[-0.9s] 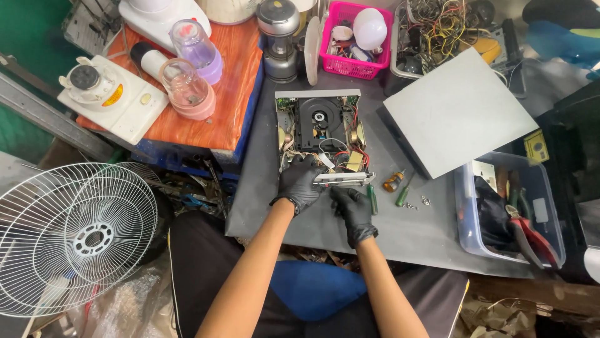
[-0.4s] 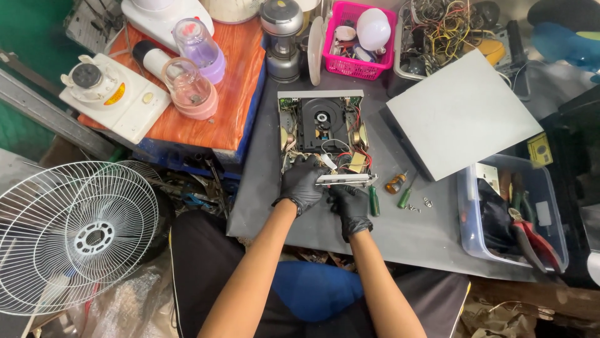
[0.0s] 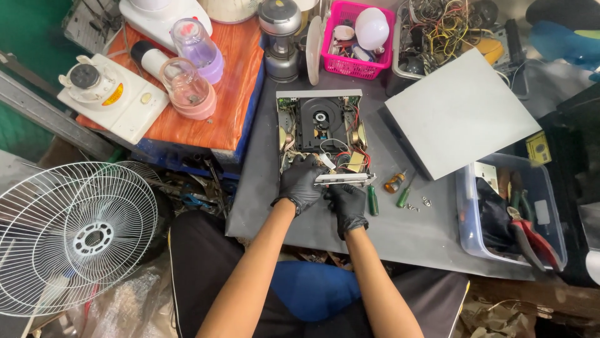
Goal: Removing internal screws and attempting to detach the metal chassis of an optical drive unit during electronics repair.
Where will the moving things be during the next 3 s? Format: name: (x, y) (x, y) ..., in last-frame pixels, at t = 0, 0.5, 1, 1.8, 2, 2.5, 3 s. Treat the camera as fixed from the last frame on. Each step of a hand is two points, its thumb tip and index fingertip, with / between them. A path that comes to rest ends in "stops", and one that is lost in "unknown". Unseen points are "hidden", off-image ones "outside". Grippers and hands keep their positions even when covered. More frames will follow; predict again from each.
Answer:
left hand: (321, 189)/(327, 175) (322, 188)/(326, 174) (331, 187)/(322, 160) (399, 218)/(407, 200) (399, 220)/(404, 207) (391, 216)/(397, 196) (360, 214)/(372, 192)
right hand: (329, 184)/(330, 190) (329, 187)/(331, 192) (376, 199)/(377, 200) (409, 206)/(408, 208) (408, 208)/(407, 207) (412, 200)/(411, 196) (372, 198)/(366, 198)

